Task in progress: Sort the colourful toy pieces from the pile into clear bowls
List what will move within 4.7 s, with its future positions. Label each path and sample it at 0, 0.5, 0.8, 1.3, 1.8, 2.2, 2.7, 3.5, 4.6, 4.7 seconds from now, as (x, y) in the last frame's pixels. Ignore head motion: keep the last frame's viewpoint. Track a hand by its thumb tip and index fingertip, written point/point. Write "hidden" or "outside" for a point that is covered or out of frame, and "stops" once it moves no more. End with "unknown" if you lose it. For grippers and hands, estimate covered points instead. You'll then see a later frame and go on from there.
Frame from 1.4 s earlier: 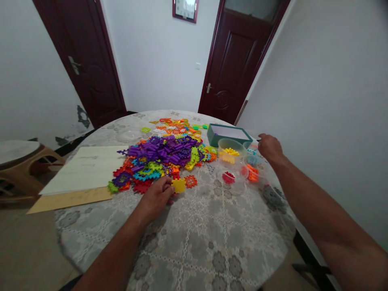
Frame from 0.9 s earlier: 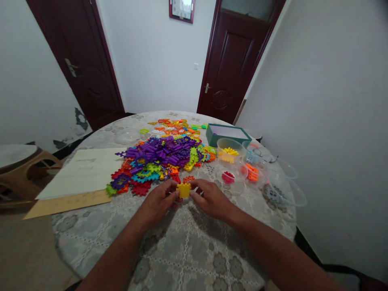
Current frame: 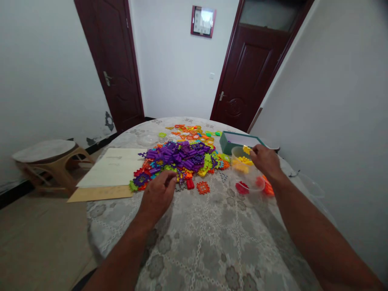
orange window toy piece: (203, 188) (203, 188) (203, 188) (202, 191) (204, 192) (212, 192) (197, 195) (169, 183) (177, 185) (175, 186)
red curved toy piece: (190, 184) (190, 184) (190, 184) (190, 184) (190, 184) (190, 184) (196, 185) (205, 188) (197, 194) (195, 195)
red square toy piece: (158, 188) (158, 188) (158, 188) (169, 195) (184, 195) (196, 195) (195, 195) (195, 195) hidden hidden
purple ribbed toy piece: hidden hidden hidden hidden (157, 188) (159, 199) (159, 199) hidden hidden hidden
left hand: (174, 179)/(176, 177) (126, 176)/(131, 167) (147, 178)/(143, 175) (162, 190)/(159, 188) (182, 203)/(180, 198) (192, 208)/(198, 199) (194, 200)/(195, 191) (170, 183)/(172, 175) (179, 184)/(177, 177) (178, 184)/(177, 177)
right hand: (252, 152)/(252, 152) (218, 182)/(215, 179) (206, 198)/(202, 189) (204, 197)/(202, 192) (206, 197)/(205, 191) (213, 194)/(211, 187) (201, 205)/(198, 188) (207, 192)/(202, 189) (196, 201)/(191, 189) (196, 203)/(191, 190)

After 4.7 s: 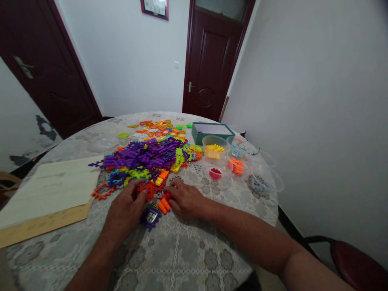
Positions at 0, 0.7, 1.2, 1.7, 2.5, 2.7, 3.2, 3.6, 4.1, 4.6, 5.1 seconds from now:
orange window toy piece: (145, 191) (146, 191) (145, 189) (148, 190) (146, 191) (148, 191) (146, 188) (159, 191) (174, 195) (186, 172) (230, 143)
red curved toy piece: (169, 195) (177, 194) (190, 183) (222, 160) hidden hidden hidden hidden hidden hidden hidden
red square toy piece: hidden (175, 196) (186, 184) (222, 161) hidden hidden hidden hidden hidden hidden hidden
orange ribbed toy piece: (164, 205) (164, 205) (164, 205) (164, 205) (165, 215) (172, 213) (232, 148) hidden hidden hidden hidden
left hand: (148, 188)/(146, 180) (145, 190)/(147, 181) (146, 189)/(147, 181) (147, 190)/(147, 181) (146, 191)/(147, 180) (147, 191)/(147, 181) (148, 188)/(148, 179) (159, 190)/(159, 188) (168, 201)/(172, 200) (161, 206)/(161, 195) (153, 218)/(158, 201)
right hand: (171, 202)/(165, 190) (174, 204)/(170, 193) (183, 189)/(184, 183) (216, 159)/(221, 152) (173, 216)/(164, 213) (173, 220)/(168, 215) (231, 152)/(231, 145) (210, 166)/(205, 160) (180, 196)/(177, 191) (193, 180)/(190, 175) (230, 152)/(226, 146)

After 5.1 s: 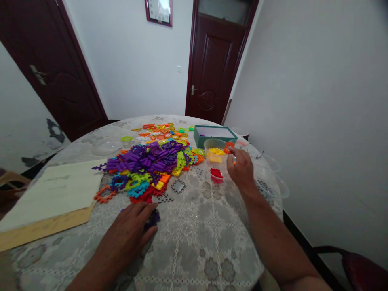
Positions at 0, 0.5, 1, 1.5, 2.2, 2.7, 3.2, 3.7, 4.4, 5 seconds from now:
purple window toy piece: (153, 217) (153, 217) (153, 217) (153, 217) (153, 217) (153, 217) (146, 209) (140, 199) (134, 195) (136, 194)
grey open-frame toy piece: (178, 186) (178, 186) (177, 189) (184, 193) (197, 177) (260, 173) hidden hidden hidden hidden
left hand: (151, 226)/(157, 208) (154, 214)/(156, 192) (156, 215)/(158, 189) (157, 216)/(159, 190) (155, 208)/(159, 189) (155, 210)/(156, 188) (158, 211)/(159, 189) (145, 207)/(145, 189) (138, 212)/(138, 200) (133, 209)/(137, 204)
right hand: (229, 157)/(226, 150) (235, 158)/(233, 151) (179, 198)/(173, 188) (181, 199)/(180, 189) (197, 177)/(191, 173) (262, 171)/(259, 164) (194, 190)/(190, 187) (164, 187)/(162, 187) (155, 182)/(157, 182) unknown

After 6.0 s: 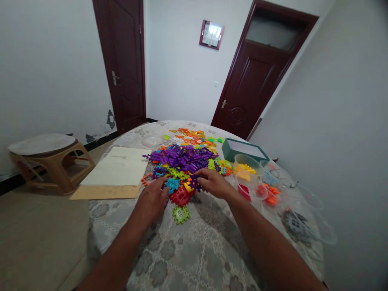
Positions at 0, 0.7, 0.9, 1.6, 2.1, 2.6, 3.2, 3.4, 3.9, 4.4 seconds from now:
purple window toy piece: (195, 182) (237, 147) hidden hidden hidden hidden hidden hidden hidden hidden
blue window toy piece: (172, 185) (175, 183) (181, 188) (204, 198) (202, 199) (201, 197) (198, 202) hidden hidden hidden
blue square toy piece: hidden hidden hidden (175, 185) (178, 187) (187, 189) (193, 202) (195, 203) (203, 198) (202, 197)
left hand: (167, 187)/(169, 181) (170, 185)/(171, 181) (179, 189)/(178, 185) (169, 192)/(174, 188) (169, 193)/(173, 193) (179, 189)/(181, 190) (188, 197)/(189, 201) (191, 198)/(190, 200) (184, 199)/(186, 190) (186, 201)/(186, 189)
right hand: (199, 180)/(194, 177) (238, 145)/(235, 140) (208, 174)/(203, 169) (209, 192)/(205, 191) (206, 194)/(202, 192) (206, 194)/(203, 190) (201, 201)/(198, 194) (200, 200)/(197, 193) (210, 194)/(206, 189) (210, 194)/(205, 188)

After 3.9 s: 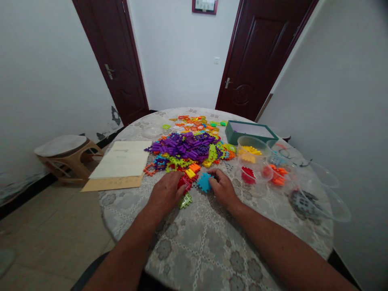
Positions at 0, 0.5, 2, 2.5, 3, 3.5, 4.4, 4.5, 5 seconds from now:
blue square toy piece: (204, 183) (204, 182) (241, 148) (279, 153) hidden hidden hidden hidden hidden
red window toy piece: (184, 184) (187, 183) (187, 178) (189, 178) (196, 183) (202, 194) (248, 172) (248, 173) (245, 176)
left hand: (185, 185)/(186, 176) (187, 187)/(187, 175) (184, 175)/(182, 173) (187, 177)/(185, 175) (194, 181)/(192, 180) (198, 188)/(198, 192) (166, 182)/(167, 176) (168, 187)/(170, 178) (175, 195)/(175, 185)
right hand: (211, 179)/(207, 175) (210, 179)/(206, 174) (247, 148)/(244, 140) (287, 144)/(285, 142) (229, 172)/(224, 170) (208, 192)/(203, 190) (245, 171)/(239, 165) (233, 179)/(226, 174) (215, 193)/(206, 187)

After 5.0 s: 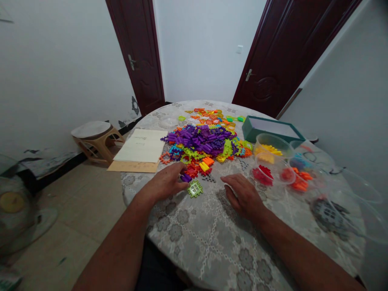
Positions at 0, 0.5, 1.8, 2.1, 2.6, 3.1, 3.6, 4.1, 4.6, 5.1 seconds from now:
lime green window toy piece: (195, 188) (195, 188) (193, 176) (189, 180) (194, 184) (199, 190) (199, 189) (202, 192) (203, 192) (199, 186)
purple ribbed toy piece: (185, 178) (215, 195) (278, 117) hidden hidden hidden hidden hidden hidden hidden
orange ribbed toy piece: (208, 161) (208, 161) (208, 161) (208, 161) (208, 165) (211, 176) (231, 170) (304, 166) hidden hidden
yellow ribbed toy piece: (204, 167) (204, 167) (204, 167) (204, 167) (204, 166) (203, 177) (203, 175) (208, 176) (210, 177) (231, 170)
left hand: (188, 184)/(188, 174) (205, 200)/(204, 187) (190, 173)/(195, 171) (186, 176)/(193, 171) (194, 181)/(198, 175) (202, 181)/(205, 177) (202, 178)/(199, 182) (208, 179)/(204, 182) (209, 179)/(206, 185) (202, 177)/(205, 177)
right hand: (227, 188)/(219, 181) (218, 200)/(212, 194) (281, 124)/(280, 113) (226, 159)/(222, 155) (208, 171)/(206, 163) (208, 181)/(210, 183) (234, 171)/(230, 166) (311, 167)/(307, 159) (244, 171)/(238, 163) (235, 168)/(230, 165)

